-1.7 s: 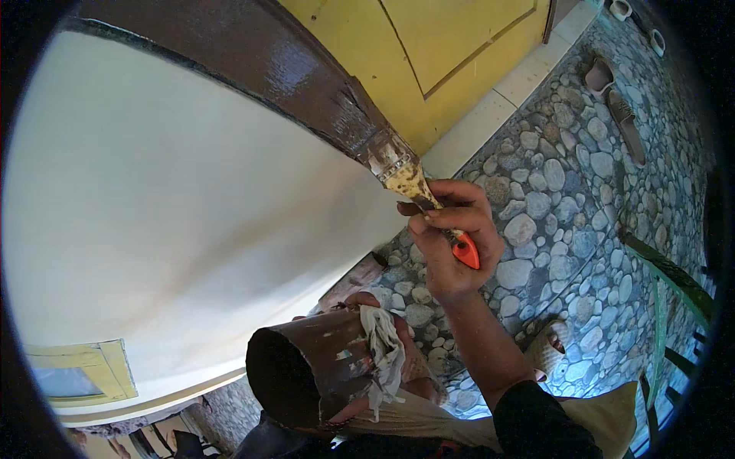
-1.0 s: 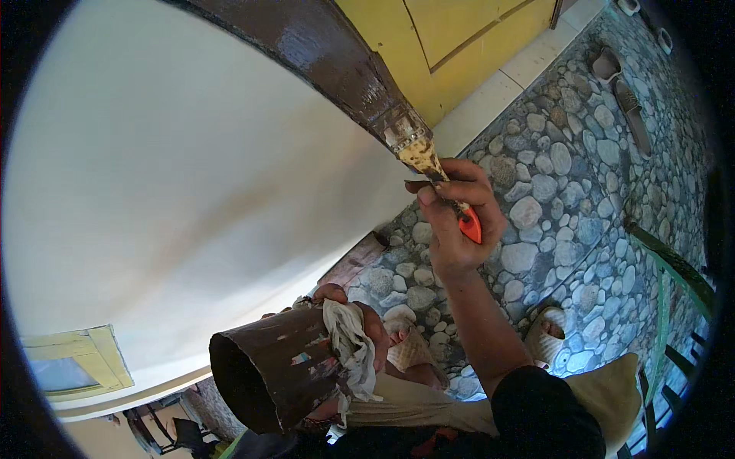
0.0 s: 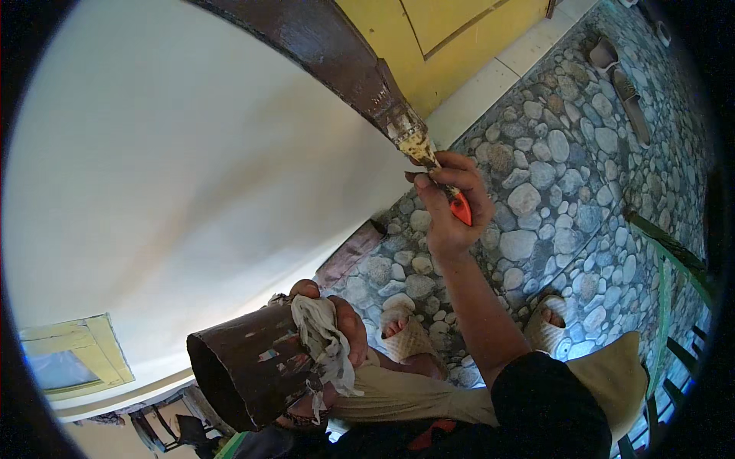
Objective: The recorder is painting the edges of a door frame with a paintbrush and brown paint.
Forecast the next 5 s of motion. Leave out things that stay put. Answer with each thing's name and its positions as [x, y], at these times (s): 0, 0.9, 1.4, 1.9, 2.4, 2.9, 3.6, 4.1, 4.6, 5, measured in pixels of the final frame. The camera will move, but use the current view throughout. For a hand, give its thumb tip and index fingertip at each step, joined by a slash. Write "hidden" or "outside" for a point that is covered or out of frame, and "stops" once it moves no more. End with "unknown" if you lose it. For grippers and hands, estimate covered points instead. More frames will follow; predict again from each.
paintbrush with orange-tipped handle: [415, 143] [420, 148] [421, 152] [422, 154] [429, 157] [496, 162] [451, 148] [435, 153] [434, 158] [435, 162]
brown paint can: hidden [249, 363] [249, 361] [245, 365] [245, 371] [248, 383] [249, 366] [245, 351] [252, 342] [251, 346]
white rag: hidden [317, 341] [317, 339] [315, 343] [316, 350] [322, 358] [317, 347] [307, 334] stops
right hand: [419, 181]/[433, 174] [423, 187]/[435, 179] [426, 188]/[436, 181] [427, 190]/[438, 183] [434, 190]/[444, 185] [515, 185]/[516, 180] [485, 172]/[473, 162] [461, 172]/[452, 160] [455, 178]/[450, 169] [456, 182]/[450, 171]

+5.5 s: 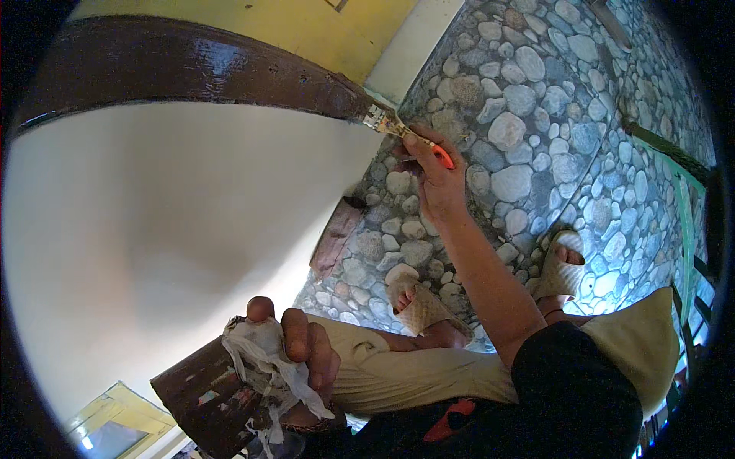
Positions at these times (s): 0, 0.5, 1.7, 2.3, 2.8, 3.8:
paintbrush with orange-tipped handle: [388, 123] [389, 122] [428, 126] [497, 139] [433, 123] [392, 120]
brown paint can: [213, 399] [213, 404] [211, 384] [272, 275] [220, 363] [245, 400]
white rag: [265, 371] [266, 377] [273, 358] [372, 262] [288, 341] [302, 374]
right hand: [414, 140]/[411, 130] [423, 139]/[418, 128] [459, 141]/[454, 132] [532, 154]/[518, 145] [467, 136]/[457, 129] [423, 130]/[416, 123]

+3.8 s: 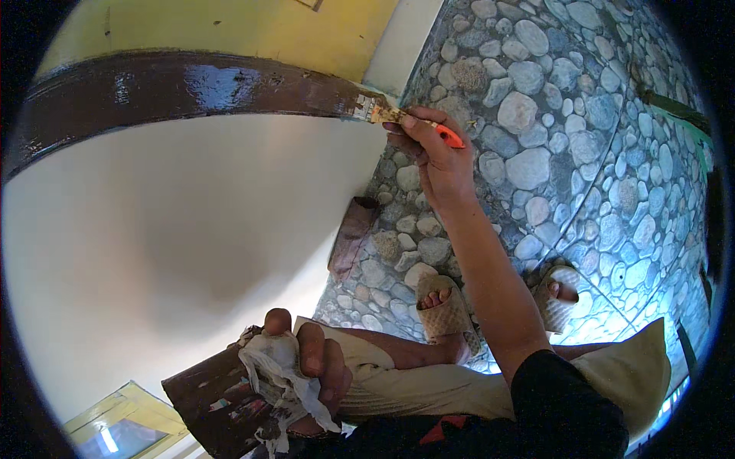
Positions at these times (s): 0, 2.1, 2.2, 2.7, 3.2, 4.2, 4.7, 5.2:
paintbrush with orange-tipped handle: [382, 112] [421, 124] [417, 123] [418, 124] [402, 122] [390, 121] [397, 120] [402, 122]
brown paint can: [222, 399] [222, 412] [221, 413] [222, 417] hidden hidden hidden hidden
white rag: [281, 379] [275, 391] [275, 391] [275, 396] hidden hidden hidden hidden
left hand: [246, 356]/[270, 311] [246, 380]/[263, 331] [242, 379]/[262, 331] [246, 388]/[268, 337] unknown
right hand: [415, 118]/[409, 112] [440, 128]/[441, 128] [437, 129]/[438, 129] [433, 131]/[434, 129] [414, 128]/[418, 127] [411, 128]/[409, 129] [410, 124]/[411, 124] [417, 128]/[417, 127]

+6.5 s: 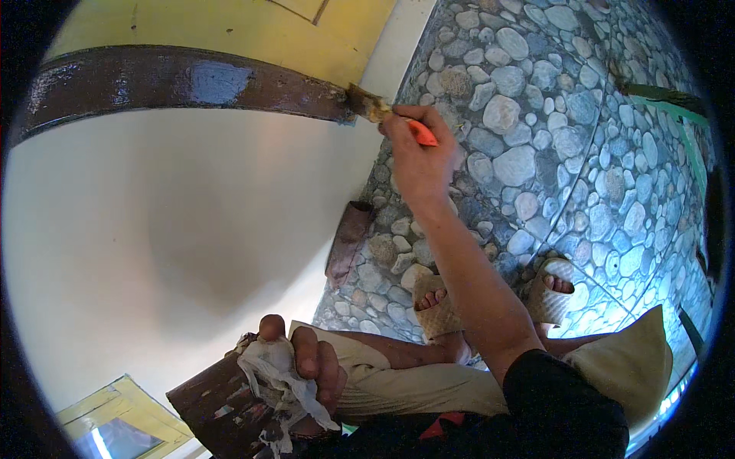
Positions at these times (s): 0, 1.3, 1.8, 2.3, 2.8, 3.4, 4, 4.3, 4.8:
paintbrush with orange-tipped handle: [382, 111] [395, 89] [383, 74] [400, 72] [397, 82] [390, 72] [327, 32] [333, 42] [372, 60]
brown paint can: [224, 405] [231, 384] [236, 356] [239, 338] [241, 337] [255, 343] [261, 352] [261, 354] [300, 323]
white rag: [279, 382] [289, 357] [303, 329] [309, 310] [313, 306] [325, 309] [327, 319] [327, 322] [362, 284]
left hand: [250, 364]/[266, 321] [250, 350]/[272, 298] [256, 321]/[289, 270] [270, 306]/[303, 254] [273, 299]/[307, 249] [283, 298]/[318, 254] [280, 304]/[315, 263] [277, 313]/[311, 273] [328, 289]/[352, 261]
right hand: [392, 115]/[397, 114] [417, 82]/[412, 78] [411, 73]/[404, 67] [421, 74]/[416, 72] [416, 79]/[412, 76] [415, 68]/[408, 64] [368, 24]/[355, 19] [374, 36]/[361, 30] [409, 53]/[400, 47]

